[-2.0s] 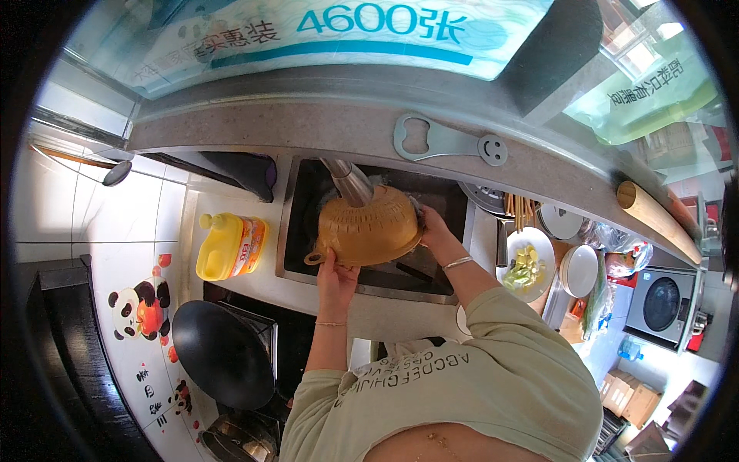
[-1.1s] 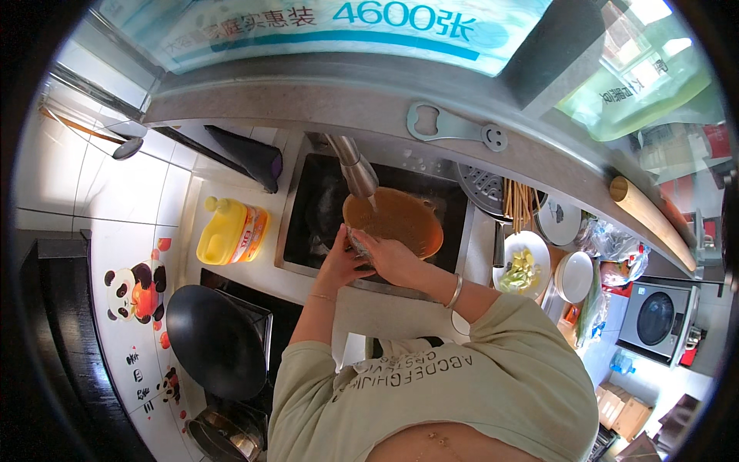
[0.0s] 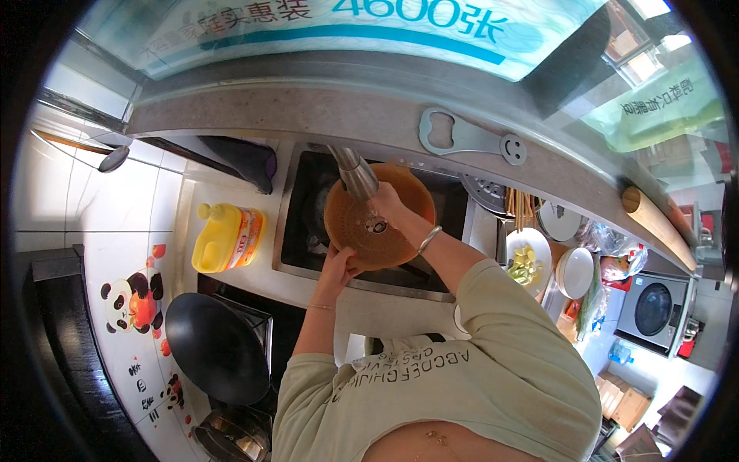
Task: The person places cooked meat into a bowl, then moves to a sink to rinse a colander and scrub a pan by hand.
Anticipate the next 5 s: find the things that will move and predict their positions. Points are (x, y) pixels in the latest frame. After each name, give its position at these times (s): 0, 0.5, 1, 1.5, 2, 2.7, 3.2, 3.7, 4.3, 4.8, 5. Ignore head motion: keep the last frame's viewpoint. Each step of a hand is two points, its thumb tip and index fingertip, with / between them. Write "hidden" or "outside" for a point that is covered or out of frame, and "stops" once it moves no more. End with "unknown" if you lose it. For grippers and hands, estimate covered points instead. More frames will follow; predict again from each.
orange plastic colander: (379, 217) (371, 215) (363, 212) (385, 216) (375, 225) (374, 232) (381, 232) (392, 217) (417, 242) (358, 285) (324, 313)
gray scrubbing cloth: (373, 209) (428, 231) (415, 249) (427, 247) (440, 246) (434, 224) (433, 222) (441, 223) (480, 262) (425, 301) (386, 324)
left hand: (353, 249)/(349, 239) (352, 258)/(340, 241) (335, 243)/(310, 225) (384, 241)/(388, 222) (387, 239)/(385, 224) (356, 199)/(350, 199) (328, 201)/(322, 189) (327, 222)/(324, 213) (359, 259)/(360, 250) (292, 292)/(300, 279) (284, 306)/(273, 301)
right hand: (366, 186)/(366, 191) (416, 217)/(425, 198) (406, 226)/(406, 214) (431, 227)/(438, 195) (419, 217)/(419, 209) (409, 205)/(411, 209) (406, 199)/(406, 210) (429, 196)/(419, 196) (475, 235)/(463, 232) (412, 282)/(400, 281) (371, 315)/(366, 319)

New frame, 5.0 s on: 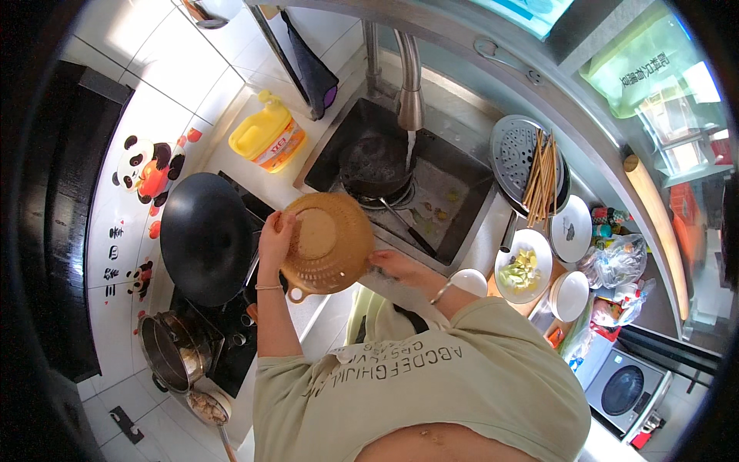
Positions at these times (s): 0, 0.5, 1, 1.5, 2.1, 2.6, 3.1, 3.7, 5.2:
dark translucent plastic basin: (376, 165) (376, 165) (375, 165) (396, 173) (400, 180) (397, 176) (394, 167) (394, 167) (404, 174)
gray scrubbing cloth: (379, 273) (402, 215) (403, 204) (423, 224) (432, 234) (434, 233) (429, 185) (390, 209) hidden
left hand: (293, 214)/(282, 211) (312, 233)/(284, 214) (315, 239)/(290, 219) (293, 223)/(277, 212) (315, 229)/(291, 209) (367, 188)/(359, 186) (365, 202)/(362, 189) (359, 193)/(353, 177) (374, 201)/(374, 189)
right hand: (369, 257)/(362, 262) (391, 193)/(396, 202) (396, 188)/(400, 193) (421, 205)/(425, 208) (428, 212)/(434, 214) (431, 213)/(433, 207) (432, 183)/(436, 174) (399, 211)/(392, 213) (438, 184)/(436, 180)

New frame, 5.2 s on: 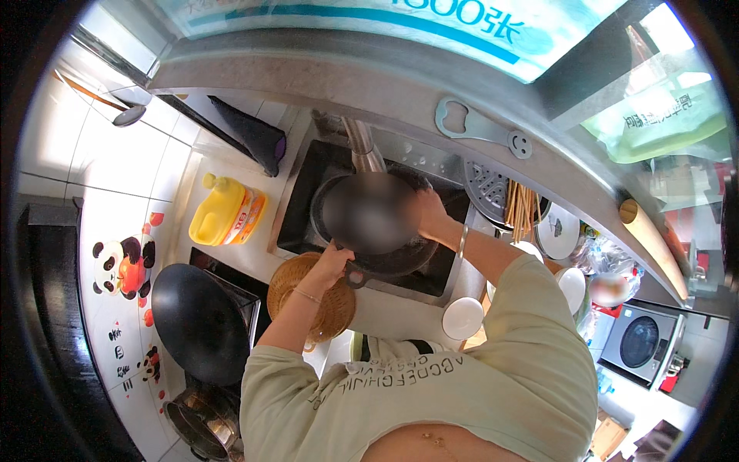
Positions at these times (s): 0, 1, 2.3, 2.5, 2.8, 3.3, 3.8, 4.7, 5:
dark translucent plastic basin: (376, 223) (378, 223) (358, 213) (344, 208) (323, 199) (297, 192) (295, 189) (373, 206) (378, 205)
gray scrubbing cloth: hidden hidden (406, 218) (413, 238) (407, 233) (394, 228) (400, 232) hidden hidden
left hand: (352, 254)/(349, 237) (350, 257)/(349, 243) (323, 240)/(315, 219) (310, 234)/(298, 210) (286, 226)/(265, 195) (270, 232)/(249, 199) (267, 233)/(246, 205) (335, 210)/(321, 192) (381, 187)/(383, 183)
right hand: (414, 218)/(411, 213) (367, 245)/(362, 240) (406, 221)/(408, 213) (408, 227)/(409, 225) (414, 222)/(412, 220) (399, 223)/(396, 218) (409, 200)/(401, 217) (406, 224)/(419, 209) (413, 222)/(424, 202)

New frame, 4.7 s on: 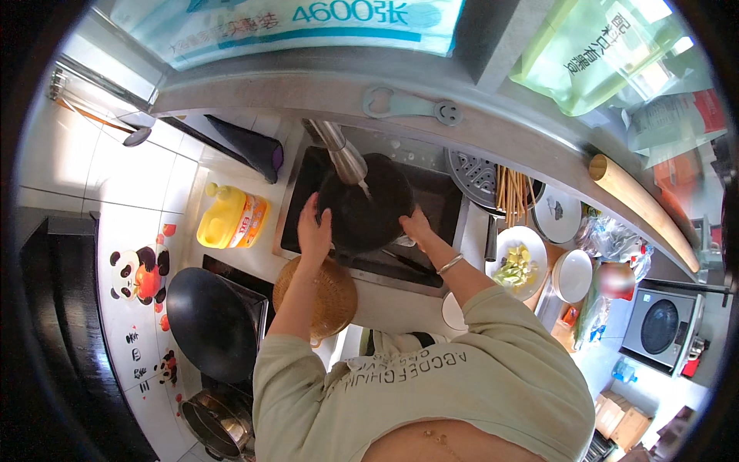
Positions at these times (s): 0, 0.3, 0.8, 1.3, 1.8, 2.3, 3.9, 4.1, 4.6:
dark translucent plastic basin: (366, 203) (372, 203) (367, 203) (365, 204) (370, 197) (382, 207) (395, 215) (405, 221) (385, 245)
left hand: (329, 210)/(316, 195) (369, 184)/(372, 180) (350, 191)/(351, 190) (325, 216)/(312, 202) (333, 216)/(321, 202) (335, 221)/(323, 212) (309, 250)/(294, 234) (309, 261)/(292, 243) (332, 271)/(310, 232)
right hand: (400, 219)/(414, 204) (407, 216)/(417, 196) (404, 223)/(411, 219) (407, 223)/(412, 212) (405, 213)/(412, 211) (417, 225)/(420, 217) (441, 235)/(447, 201) (454, 241)/(462, 209) (442, 248)/(454, 220)

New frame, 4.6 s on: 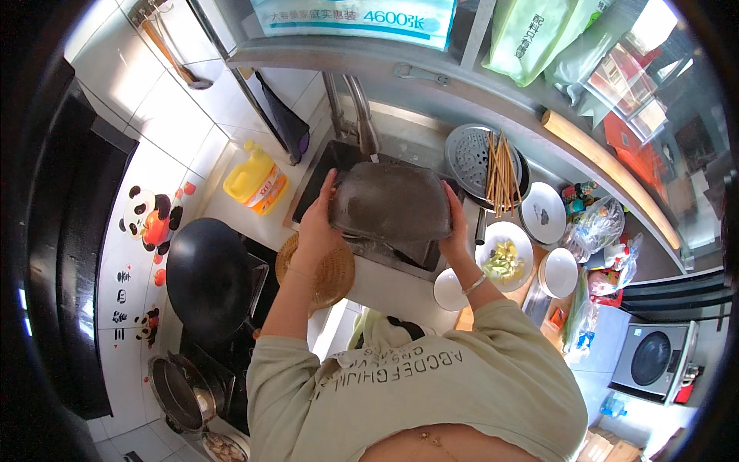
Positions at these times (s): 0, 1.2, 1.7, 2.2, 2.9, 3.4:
orange plastic colander: (316, 269) (315, 268) (315, 267) (303, 247) (274, 204) (301, 185)
dark translucent plastic basin: (390, 202) (382, 222) (381, 219) (387, 220) (326, 268) (329, 271)
left hand: (342, 220)/(333, 175) (307, 279)/(312, 277) (315, 309)/(330, 301) (296, 288)/(298, 279) (249, 237)/(250, 221) (269, 189)/(275, 179)
right hand: (437, 214)/(448, 185) (417, 238)/(426, 218) (413, 252)/(421, 230) (414, 255)/(416, 242) (349, 301)/(347, 313) (393, 268)/(393, 278)

